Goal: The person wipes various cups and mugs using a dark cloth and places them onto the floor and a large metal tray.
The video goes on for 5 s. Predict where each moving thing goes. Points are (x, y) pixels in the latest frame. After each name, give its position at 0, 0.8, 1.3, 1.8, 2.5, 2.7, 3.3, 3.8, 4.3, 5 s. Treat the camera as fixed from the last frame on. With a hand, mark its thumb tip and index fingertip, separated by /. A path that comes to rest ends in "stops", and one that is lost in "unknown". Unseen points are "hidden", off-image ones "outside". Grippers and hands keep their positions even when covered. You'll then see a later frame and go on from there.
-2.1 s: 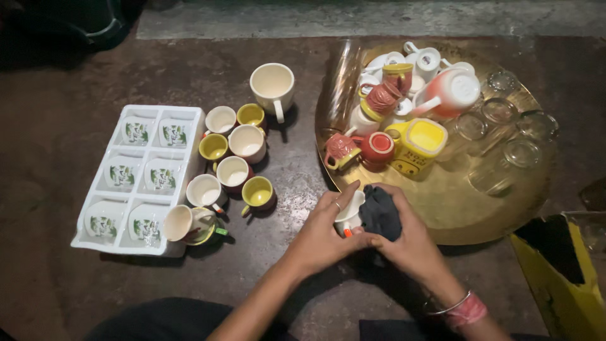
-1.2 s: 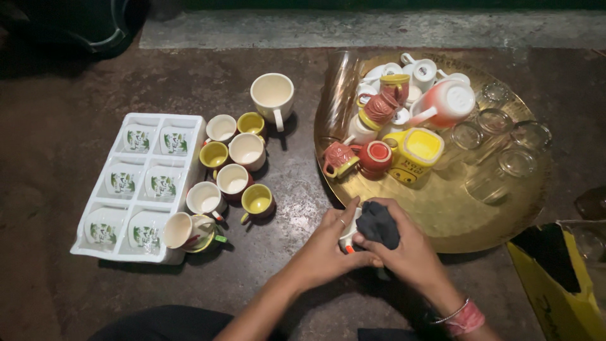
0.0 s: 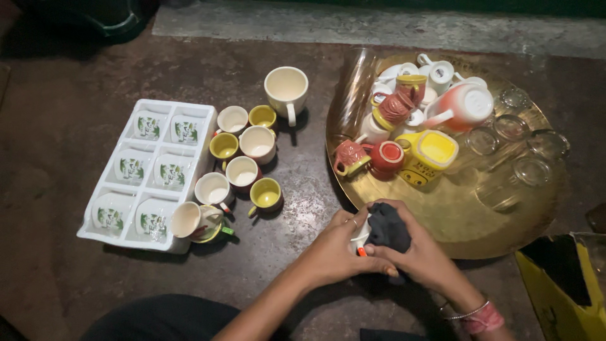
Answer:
small white cup with green leaf and orange pattern: (361, 237) (367, 229) (360, 236) (362, 230) (373, 246) (377, 241) (361, 218) (351, 230) (355, 229) (357, 232)
dark cloth: (387, 229) (401, 223) (386, 228) (388, 226) (405, 219) (411, 219) (391, 228) (378, 236) (382, 236) (384, 241)
left hand: (387, 272)/(373, 208) (387, 266)/(364, 196) (390, 288)/(369, 209) (394, 275)/(374, 206) (395, 288)/(381, 202) (395, 288)/(383, 203) (359, 199)/(359, 188) (348, 192)/(355, 211) (351, 196)/(356, 210) (354, 202)/(353, 211)
right hand: (369, 252)/(375, 206) (400, 213)/(390, 201) (363, 246)/(373, 202) (369, 236)/(375, 206) (389, 222)/(390, 207) (398, 208)/(395, 194) (363, 246)/(380, 197) (363, 254)/(372, 202) (373, 250)/(378, 204) (384, 242)/(379, 210)

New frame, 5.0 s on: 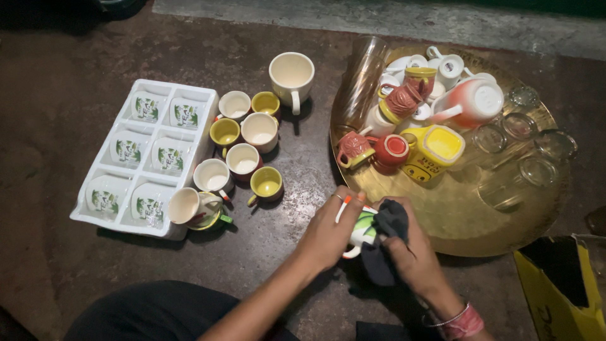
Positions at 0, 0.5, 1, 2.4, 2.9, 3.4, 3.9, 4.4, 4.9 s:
small white cup with green leaf and orange pattern: (361, 227) (371, 237) (352, 212) (359, 222) (366, 224) (349, 228) (353, 247) (379, 228) (353, 212)
dark cloth: (387, 237) (396, 249) (371, 270) (380, 245) (381, 257) (378, 241) (382, 248) (409, 229) (426, 218)
left hand: (360, 196)/(357, 205) (373, 213)/(366, 208) (332, 180)/(350, 192) (351, 188)/(354, 200) (356, 196)/(357, 199) (340, 196)/(357, 205) (362, 212)/(368, 237) (384, 217)/(369, 201) (369, 232)/(358, 183)
right hand: (387, 238)/(383, 206) (396, 216)/(384, 205) (379, 222)/(359, 221) (371, 236)/(373, 209) (393, 219)/(376, 215) (362, 243)/(377, 208) (376, 257)/(378, 220) (413, 202)/(396, 202) (469, 185)/(437, 181)

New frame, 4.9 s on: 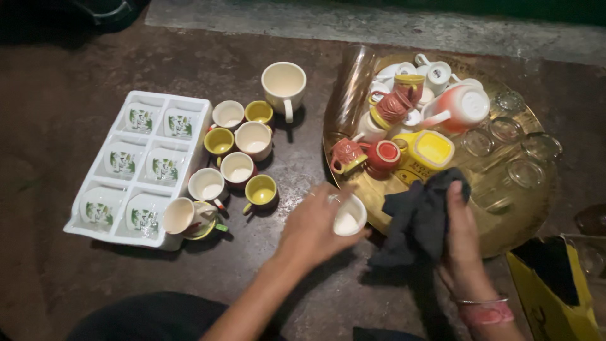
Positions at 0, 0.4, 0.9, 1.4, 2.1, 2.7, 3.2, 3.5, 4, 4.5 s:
small white cup with green leaf and orange pattern: (347, 215) (353, 222) (362, 233) (343, 251) (370, 242) (354, 243) (364, 236) (369, 235) (366, 228) (346, 216)
dark cloth: (419, 220) (382, 243) (375, 267) (371, 257) (379, 276) (383, 239) (388, 235) (377, 266) (372, 267) (365, 237)
left hand: (364, 235)/(352, 187) (357, 267)/(381, 202) (367, 216)/(362, 209) (345, 215)/(345, 226) (372, 223)/(365, 213) (362, 207)/(359, 241) (365, 207)/(360, 209) (365, 209)/(359, 209) (389, 230)/(369, 204) (344, 198)/(338, 200)
right hand: (460, 187)/(429, 183) (371, 238)/(381, 207) (368, 240)/(357, 226) (364, 259)/(369, 224) (365, 242)/(352, 231) (387, 248)/(384, 220) (384, 238)/(383, 213) (365, 231)/(364, 216) (365, 235)/(353, 225) (363, 228)/(372, 204)

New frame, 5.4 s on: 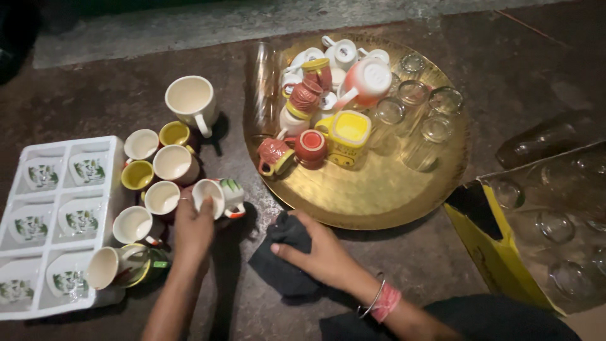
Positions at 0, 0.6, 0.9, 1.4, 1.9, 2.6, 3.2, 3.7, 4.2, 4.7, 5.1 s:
small white cup with green leaf and orange pattern: (218, 199) (244, 220) (250, 222) (244, 214) (243, 209) (227, 202) (207, 185) stops
dark cloth: (284, 258) (293, 251) (292, 256) (293, 260) (296, 257) (296, 254) (294, 261) (275, 320) (291, 249) (327, 210) (324, 227)
left hand: (208, 197)/(208, 188) (230, 217)/(232, 204) (235, 217)/(237, 203) (231, 222)/(229, 192) (230, 232)/(228, 189) (259, 223)/(249, 205) (242, 220)/(230, 200) (241, 216)/(232, 202) (255, 212)/(251, 201) stops
right hand: (276, 249)/(281, 220) (286, 240)/(290, 220) (285, 243)/(288, 222) (286, 251)/(287, 230) (290, 252)/(294, 224) (291, 255)/(294, 231) (286, 251)/(289, 231) (285, 319)/(261, 305) (292, 250)/(291, 221) (328, 209)/(337, 185) (322, 208)/(322, 193)

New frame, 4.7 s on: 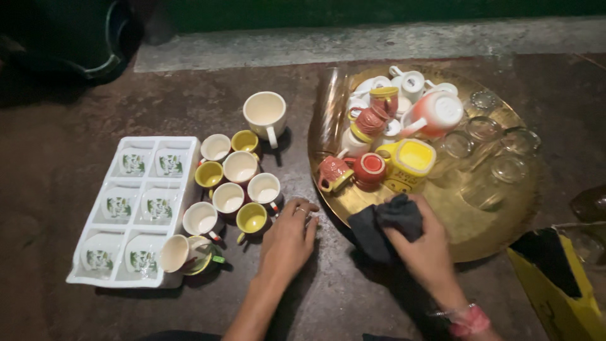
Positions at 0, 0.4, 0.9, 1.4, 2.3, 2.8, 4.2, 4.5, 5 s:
dark cloth: (384, 227) (378, 244) (401, 185) (399, 139) (451, 267) (394, 286) (393, 259) (392, 255) (393, 250)
large white and orange mug: (435, 115) (435, 115) (435, 115) (431, 106) (369, 188) (339, 211) (333, 263) (327, 263) (318, 265)
left hand: (316, 220)/(315, 209) (313, 220)/(312, 210) (313, 220)/(310, 204) (316, 220)/(314, 205) (352, 255)/(312, 172) (335, 252)/(310, 179) (324, 292)/(338, 234) (309, 281)/(334, 235) (304, 308)/(285, 268)
right hand: (386, 227)/(397, 205) (379, 225)/(379, 210) (401, 177)/(412, 151) (412, 117)/(403, 113) (463, 212)/(439, 214) (394, 242)/(372, 244) (412, 213)/(391, 211) (414, 213)/(395, 211) (419, 212)/(397, 211)

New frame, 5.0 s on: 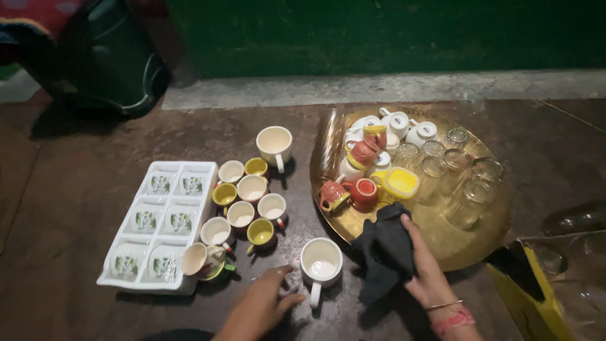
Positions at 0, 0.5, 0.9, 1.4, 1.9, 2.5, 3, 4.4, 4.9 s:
dark cloth: (384, 252) (379, 253) (370, 245) (335, 251) (352, 245) (347, 251) (358, 281) (334, 279) (335, 286)
large white and orange mug: (321, 262) (329, 255) (337, 263) (323, 270) (337, 261) (334, 265) (332, 259) (327, 263) (336, 256)
left hand: (308, 298)/(292, 264) (332, 277)/(319, 238) (322, 277)/(328, 239) (329, 285)/(324, 270) (331, 284)/(329, 233) (331, 284)/(329, 236) (330, 276)/(320, 231) (327, 280)/(325, 242) (322, 279)/(332, 236)
right hand: (405, 219)/(388, 219) (401, 225)/(387, 222) (379, 234)/(388, 214) (328, 267)/(333, 229) (344, 248)/(355, 222) (342, 253)/(350, 228) (348, 258)/(373, 254) (336, 318)/(331, 267) (340, 315)/(327, 266)

